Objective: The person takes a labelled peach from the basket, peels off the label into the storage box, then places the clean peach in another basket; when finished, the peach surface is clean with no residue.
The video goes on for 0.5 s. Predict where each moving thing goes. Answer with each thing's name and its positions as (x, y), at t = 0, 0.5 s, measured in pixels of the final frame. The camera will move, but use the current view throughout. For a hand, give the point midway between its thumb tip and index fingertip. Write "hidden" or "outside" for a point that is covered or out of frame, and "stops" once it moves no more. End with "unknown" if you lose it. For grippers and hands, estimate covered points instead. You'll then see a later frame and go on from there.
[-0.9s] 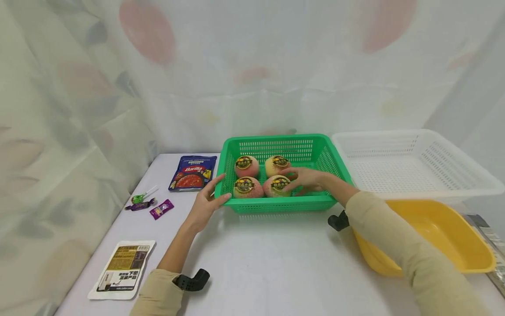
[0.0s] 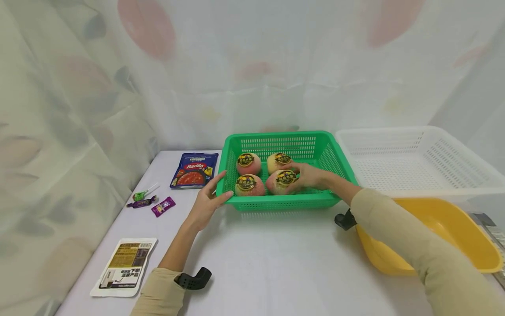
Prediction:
pink and yellow peach: (282, 183) (280, 164)
round black and gold label: (286, 179) (291, 157)
right hand: (277, 180) (279, 161)

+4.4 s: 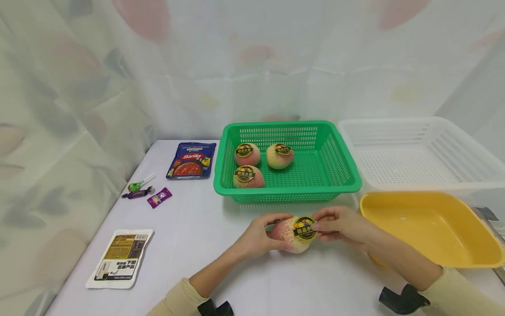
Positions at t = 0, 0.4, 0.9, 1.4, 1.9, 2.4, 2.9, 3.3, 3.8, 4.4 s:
round black and gold label: (305, 228) (353, 209) (383, 219) (376, 220) stops
left hand: (287, 232) (287, 232) (287, 232) (287, 232) (287, 232) (287, 232) (287, 233) (286, 231) (226, 172) (217, 174)
right hand: (308, 225) (359, 209) (386, 219) (375, 221) (379, 215) (359, 209) (301, 224) (290, 228) stops

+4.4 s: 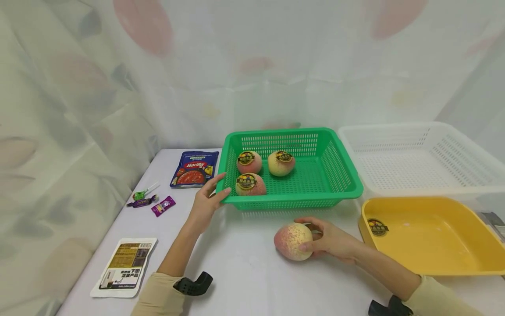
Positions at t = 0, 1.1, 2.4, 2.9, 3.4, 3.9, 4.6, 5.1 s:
pink and yellow peach: (294, 241) (346, 169) (368, 155) (367, 157) stops
right hand: (292, 235) (346, 163) (366, 149) (361, 153) (364, 157) (365, 158) (366, 154) (371, 148)

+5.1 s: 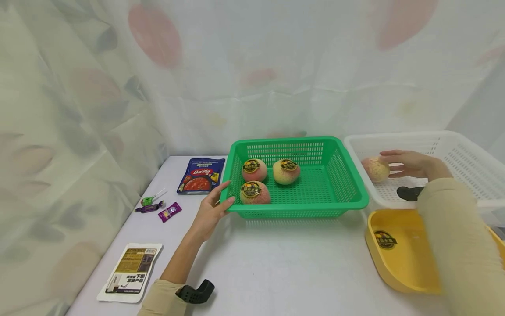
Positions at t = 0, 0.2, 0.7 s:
right hand: (377, 156) (383, 147) (367, 119)

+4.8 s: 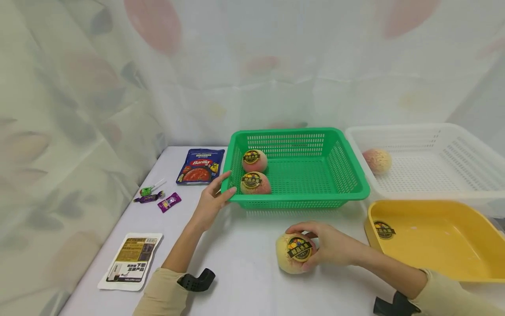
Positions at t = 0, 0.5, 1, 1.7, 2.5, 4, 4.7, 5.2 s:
round black and gold label: (299, 249) (300, 249) (301, 248) (302, 248) (302, 248) (382, 211) (397, 249) (397, 251)
left hand: (226, 180) (210, 168) (277, 218) (292, 248) stops
right hand: (289, 252) (290, 252) (290, 252) (295, 243) (302, 246) (387, 213) (398, 252) (397, 234)

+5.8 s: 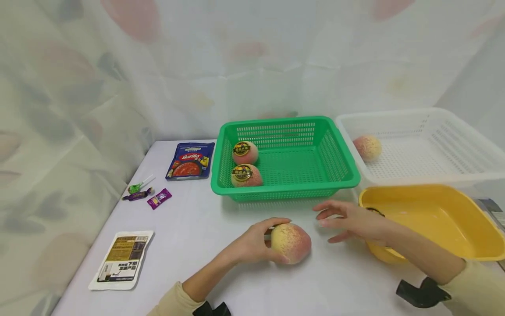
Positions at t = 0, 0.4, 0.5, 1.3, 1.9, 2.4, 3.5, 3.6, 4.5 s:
pink and yellow peach: (291, 244) (290, 244) (290, 244) (291, 246) (298, 232) (372, 139) (379, 168) stops
left hand: (284, 241) (284, 241) (284, 241) (205, 168) (217, 175) stops
right hand: (313, 218) (287, 229) (284, 231) (285, 234) (295, 219) (373, 133) (373, 162) (373, 162) (349, 109)

